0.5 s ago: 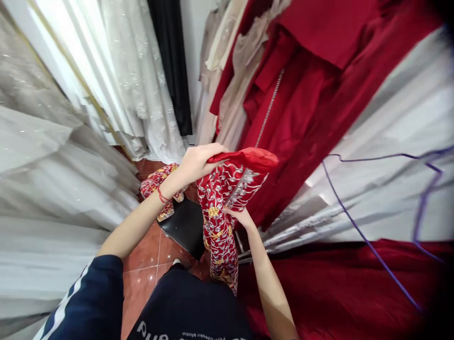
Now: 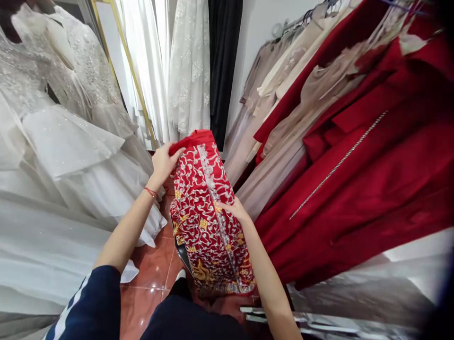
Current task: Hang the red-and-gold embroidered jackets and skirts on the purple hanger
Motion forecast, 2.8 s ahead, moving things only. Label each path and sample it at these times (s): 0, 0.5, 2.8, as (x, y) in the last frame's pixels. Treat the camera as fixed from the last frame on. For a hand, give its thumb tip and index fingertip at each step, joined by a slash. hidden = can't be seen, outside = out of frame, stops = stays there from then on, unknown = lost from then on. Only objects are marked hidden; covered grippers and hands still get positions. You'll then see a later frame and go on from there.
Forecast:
red-and-gold embroidered skirt: (207, 217) (194, 216) (198, 227)
left hand: (184, 149)/(179, 145) (197, 198)/(195, 192) (190, 208)/(187, 194)
right hand: (217, 204)/(216, 200) (197, 198)/(203, 190) unknown

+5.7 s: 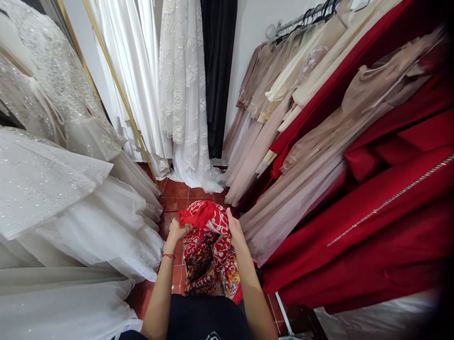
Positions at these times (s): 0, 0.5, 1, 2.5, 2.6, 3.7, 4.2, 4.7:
red-and-gold embroidered skirt: (209, 247) (205, 252) (235, 240) (280, 277) (284, 283) outside outside outside
right hand: (224, 211)/(218, 218) (219, 269)/(217, 264) (289, 215)/(288, 213) (362, 276)/(365, 281) (372, 283)/(372, 288) unknown

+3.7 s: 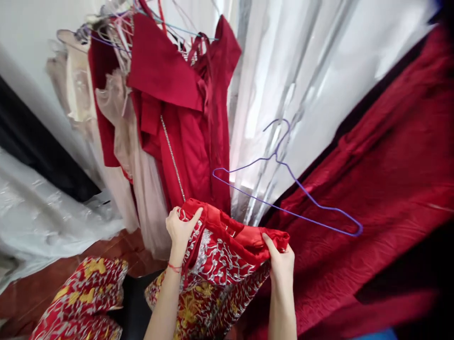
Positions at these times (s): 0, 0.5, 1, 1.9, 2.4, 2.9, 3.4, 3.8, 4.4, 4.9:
red-and-gold embroidered skirt: (216, 269) (212, 266) (212, 271) (233, 234) (248, 238) (250, 240) (259, 233) (264, 243) (255, 249) (233, 241)
purple wire hanger: (280, 184) (280, 184) (280, 184) (280, 184) (280, 184) (280, 184) (280, 184) (290, 184) (273, 181) (275, 184)
left hand: (198, 209)/(186, 216) (205, 202)/(199, 209) unknown
right hand: (264, 235)/(268, 237) (269, 257)/(268, 251) (279, 259)/(280, 257) (302, 242)/(297, 246) (307, 225)/(303, 233) (302, 228)/(298, 235) (340, 239)/(332, 244) (365, 255)/(356, 259) outside (253, 270)/(257, 248)

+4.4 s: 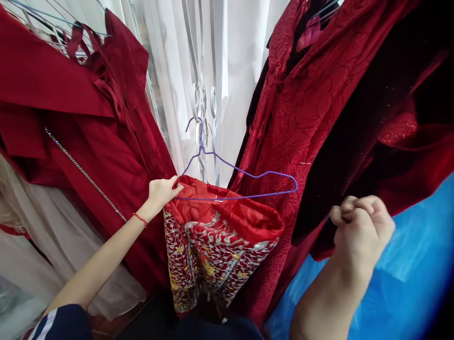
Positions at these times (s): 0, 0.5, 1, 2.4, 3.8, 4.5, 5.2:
red-and-gold embroidered skirt: (213, 246) (190, 250) (194, 247) (232, 246) (208, 237) (197, 230) (192, 239)
purple wire hanger: (216, 175) (219, 177) (219, 177) (210, 176) (203, 173) (199, 175) (196, 174)
left hand: (179, 183)/(175, 182) (179, 184)/(175, 184) (180, 184)/(177, 183) (174, 188)/(177, 178) (159, 187)/(152, 175) (140, 186)/(135, 193) (132, 188)/(129, 188)
right hand: (327, 209)/(343, 219) (216, 267)/(216, 243) (231, 268)/(230, 257) (294, 171)/(288, 175) (222, 178)/(232, 178) (219, 182)/(228, 182) (215, 184)/(224, 184)

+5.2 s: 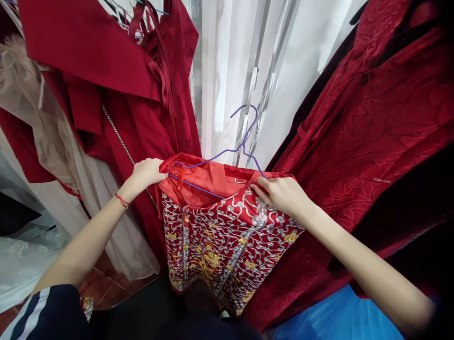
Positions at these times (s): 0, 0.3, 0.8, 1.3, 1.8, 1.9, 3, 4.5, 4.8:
red-and-gold embroidered skirt: (220, 236) (220, 232) (225, 228) (231, 227) (229, 229) (227, 229) (220, 229) (212, 237) (211, 237)
purple wire hanger: (233, 170) (233, 171) (238, 171) (240, 171) (248, 160) stops
left hand: (167, 173)/(164, 172) (186, 168)/(183, 164) (181, 195)/(181, 180) (199, 181)/(201, 182) (189, 172)/(193, 175) (189, 172)/(192, 175) (209, 191)/(203, 183) (205, 183)/(208, 172) (197, 169)/(199, 171)
right hand: (254, 185)/(261, 185) (254, 186)/(263, 189) (276, 182)/(278, 184) (269, 196)/(286, 194) (257, 203)/(251, 204) (257, 194)/(246, 192) (228, 168)/(220, 168) (217, 191)/(210, 189) (205, 190)/(212, 195)

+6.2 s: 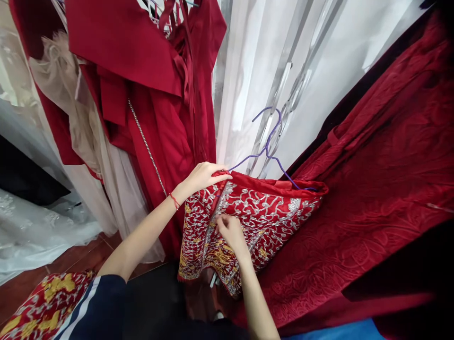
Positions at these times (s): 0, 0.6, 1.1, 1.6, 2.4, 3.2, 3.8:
left hand: (231, 178)/(229, 174) (231, 176)/(229, 175) (218, 174)/(218, 166) (205, 231)/(205, 232) (211, 225)/(212, 230) (190, 183)/(183, 177) (210, 167)/(212, 166)
right hand: (216, 215)/(214, 225) (210, 218)/(209, 227) (209, 222)/(209, 224) (206, 226)/(207, 229) (216, 183)/(216, 189) (327, 181)/(322, 181) (319, 194)/(317, 195)

